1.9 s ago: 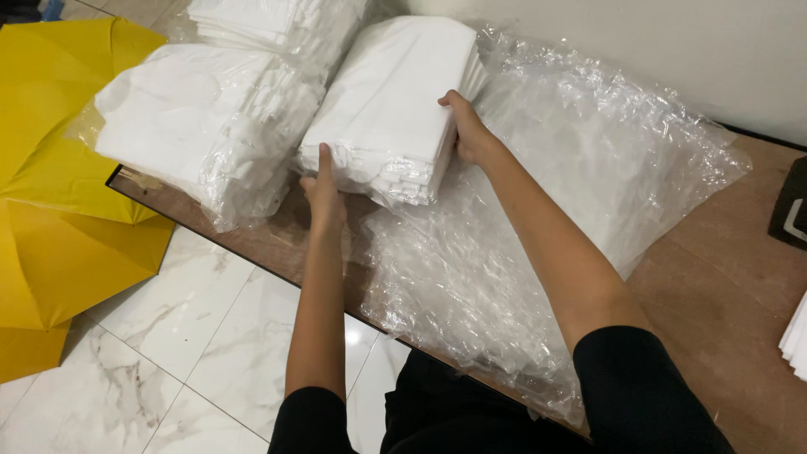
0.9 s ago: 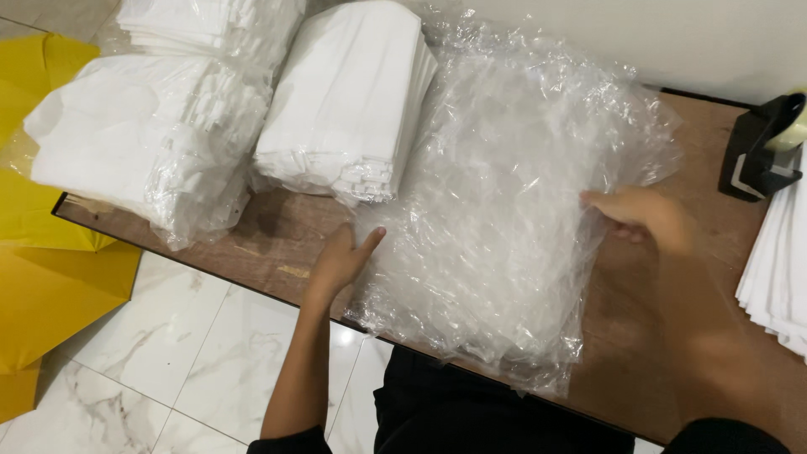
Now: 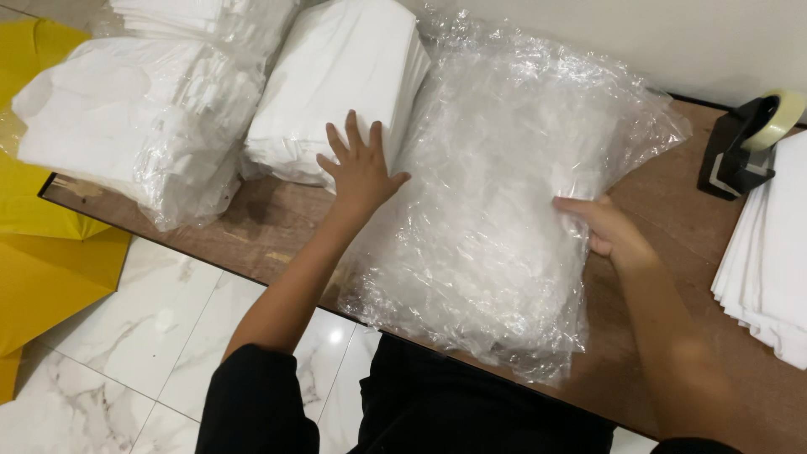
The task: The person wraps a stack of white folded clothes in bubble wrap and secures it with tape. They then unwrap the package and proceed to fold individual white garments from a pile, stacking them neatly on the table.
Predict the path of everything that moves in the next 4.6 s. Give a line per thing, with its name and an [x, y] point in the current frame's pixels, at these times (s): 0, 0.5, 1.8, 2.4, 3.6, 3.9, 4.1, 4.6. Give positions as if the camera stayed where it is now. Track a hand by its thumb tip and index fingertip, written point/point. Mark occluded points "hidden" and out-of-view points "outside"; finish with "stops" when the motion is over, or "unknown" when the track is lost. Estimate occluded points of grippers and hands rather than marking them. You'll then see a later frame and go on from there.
pile of clear plastic bags: [498, 195] [596, 212] [386, 158] [354, 146] [388, 161] [396, 163] [401, 169] [393, 130]
left hand: [404, 180]/[376, 129] [382, 153]/[393, 144] [285, 89]/[246, 80] [423, 200]/[373, 132] [256, 219]/[202, 232] [291, 218]/[265, 229] [303, 213]/[268, 224] [337, 245]/[306, 249]
right hand: [566, 212]/[576, 199] [681, 132]/[732, 103] [475, 163]/[492, 143] [438, 136]/[440, 140] [467, 179]/[476, 160] [488, 187]/[498, 178] [485, 193]/[496, 171] [479, 140]/[485, 103]

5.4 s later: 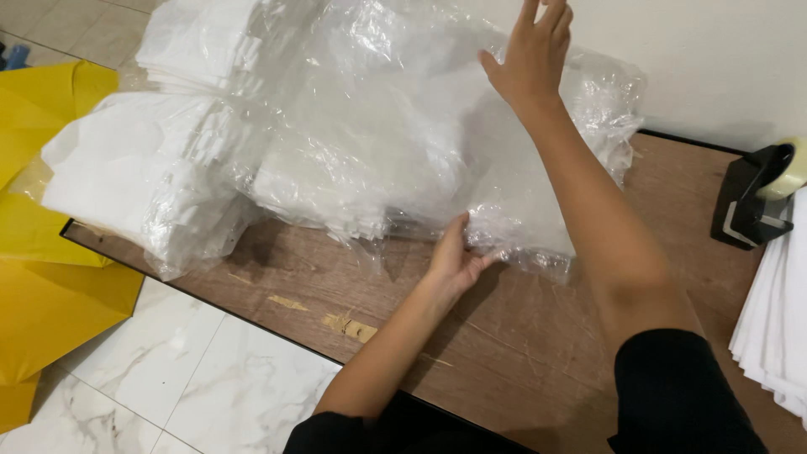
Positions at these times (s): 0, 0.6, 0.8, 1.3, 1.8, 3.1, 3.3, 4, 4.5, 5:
pile of clear plastic bags: [448, 126] [443, 126] [434, 127] stops
flat white fabric bag: outside outside outside outside outside outside outside [708, 366] [626, 378] [578, 353]
left hand: [468, 214]/[468, 216] [486, 227]/[479, 247] [535, 287]/[534, 250] [499, 227]/[524, 194] [432, 238]/[476, 189] [607, 372]/[617, 344] [673, 362]/[665, 357] [609, 299]/[622, 261] [577, 294]/[582, 268] [503, 270]/[495, 243]
right hand: [481, 51]/outside [499, 145]/[530, 102] [563, 128]/[565, 115] [590, 260]/[590, 239] [555, 290]/[591, 263] [758, 399]/[785, 371] [749, 405]/[769, 375] outside [755, 401]/[784, 377] [645, 374]/[662, 330]

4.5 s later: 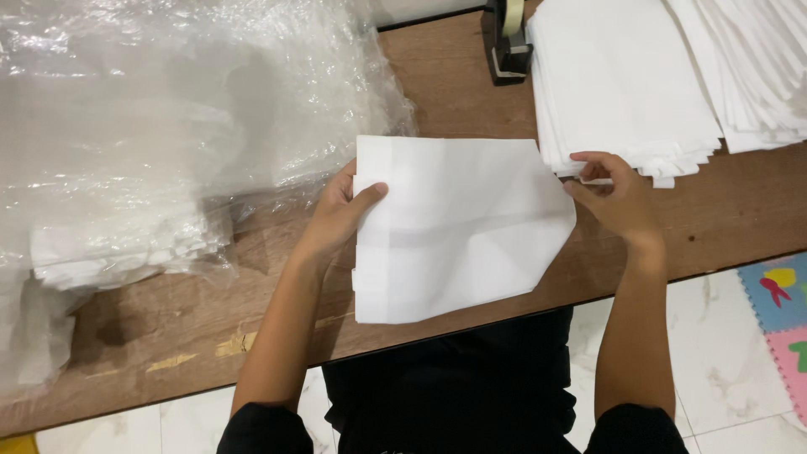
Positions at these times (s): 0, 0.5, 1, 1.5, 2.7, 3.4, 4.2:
flat white fabric bag: [456, 227] [426, 232] [435, 227] stops
flat white fabric bag: [620, 76] [620, 76] [620, 76] [620, 76] [620, 76] [620, 76] [592, 131]
left hand: [387, 183]/[389, 160] [340, 203]/[323, 183] [366, 210]/[352, 173] [365, 210]/[351, 172] [370, 218]/[356, 173] [366, 220]/[350, 172] [518, 190]/[515, 174]
right hand: [566, 189]/[574, 160] [501, 219]/[497, 177] [507, 218]/[499, 190] [502, 215]/[498, 192] [506, 218]/[504, 195] [559, 178]/[575, 142] [539, 193]/[541, 185]

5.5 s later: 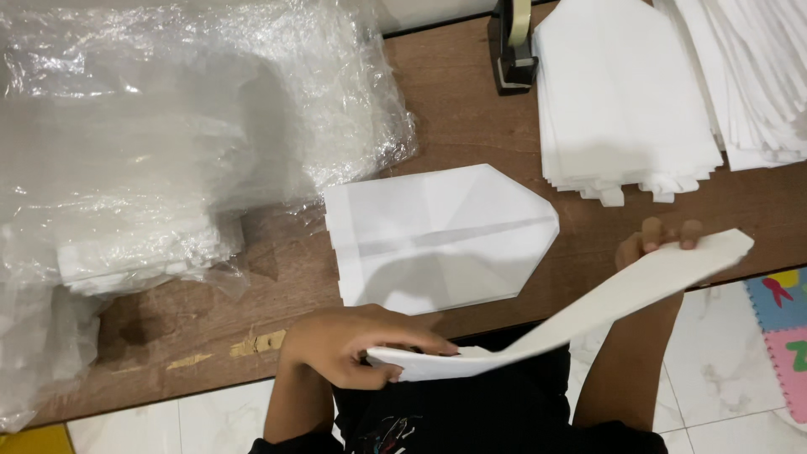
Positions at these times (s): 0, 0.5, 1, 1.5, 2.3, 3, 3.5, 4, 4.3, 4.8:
flat white fabric bag: [574, 322] [491, 241] [451, 222] [443, 231] [431, 237] [437, 236] [443, 237] [433, 238] [437, 237] [441, 241]
left hand: [397, 367]/[448, 351] [327, 288]/[387, 249] [315, 287]/[353, 242] [355, 284]/[338, 261] [354, 267]/[320, 244] [364, 213]/[333, 187] [361, 214]/[330, 188] [363, 215]/[330, 190] [363, 214]/[331, 188] [399, 238]/[378, 200]
right hand: [637, 212]/[658, 193] [579, 205]/[580, 184] [547, 230]/[556, 201] [536, 225]/[555, 201] [529, 224]/[556, 195] [563, 217]/[572, 202] [570, 222]/[596, 210] [566, 218]/[569, 211] [559, 218]/[568, 209] [549, 221]/[550, 208]

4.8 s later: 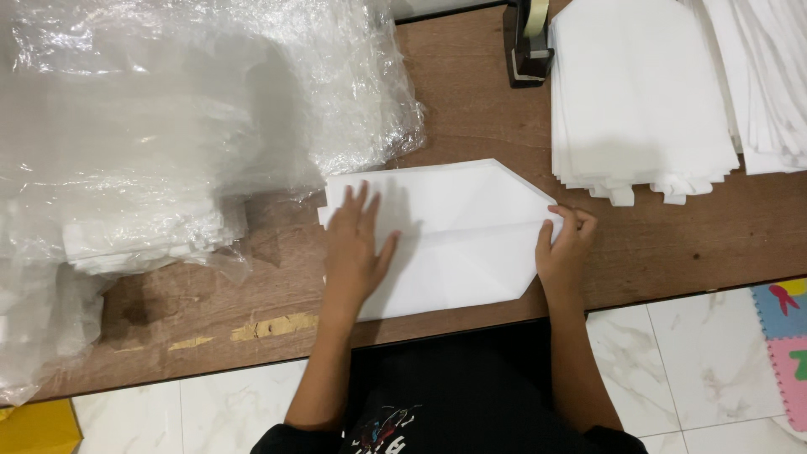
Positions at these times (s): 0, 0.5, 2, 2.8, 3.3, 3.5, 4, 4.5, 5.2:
flat white fabric bag: [641, 91] [641, 91] [652, 157] [600, 222] [555, 210] [537, 194] [469, 200] [436, 264] [451, 243]
left hand: [398, 234]/[379, 196] [494, 264]/[476, 222] [595, 253]/[579, 183] [518, 213]/[532, 186] [425, 209]/[487, 186] [413, 201]/[476, 164] [353, 226]/[395, 198] [341, 261]/[374, 248] [349, 260]/[356, 250]
right hand: [549, 223]/[552, 210] [551, 222]/[553, 213] [566, 206]/[578, 184] [695, 204]/[729, 209] [691, 215]/[712, 186] [657, 206]/[665, 178] [557, 221]/[551, 192] [545, 243]/[541, 218] [561, 226]/[564, 211]

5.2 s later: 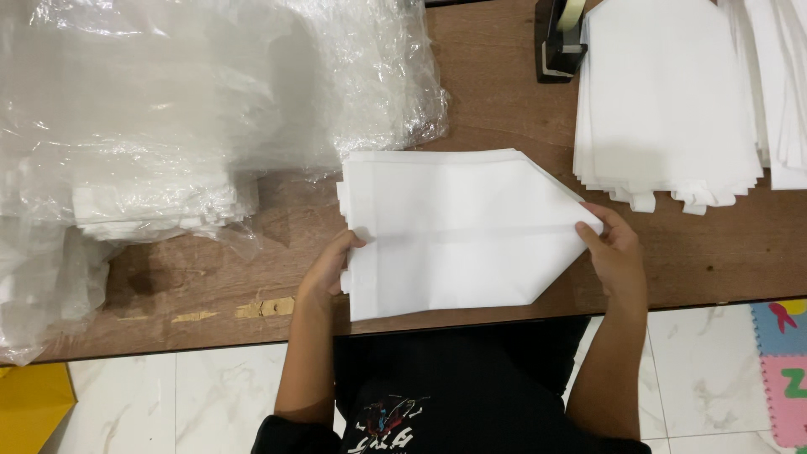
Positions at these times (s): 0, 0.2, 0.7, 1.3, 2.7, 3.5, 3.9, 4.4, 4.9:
flat white fabric bag: [464, 235] [466, 233] [458, 224] [463, 228] [450, 226] stops
flat white fabric bag: [668, 95] [668, 95] [668, 95] [668, 95] [668, 95] [680, 101] [688, 99] [691, 108] [707, 122]
left hand: [359, 244]/[365, 235] [366, 234]/[355, 223] [358, 216]/[344, 200] [392, 181]/[385, 157] [433, 305]/[450, 260] [432, 304]/[450, 257] [435, 303]/[455, 253] [436, 300]/[455, 251] [600, 242]/[600, 190]
right hand: [580, 226]/[584, 211] [579, 223]/[586, 209] [576, 213]/[584, 200] [572, 207]/[582, 200] [584, 204]/[590, 196] [623, 200]/[630, 182] [647, 190]/[643, 183] [639, 192]/[657, 195] [634, 173]/[662, 185]

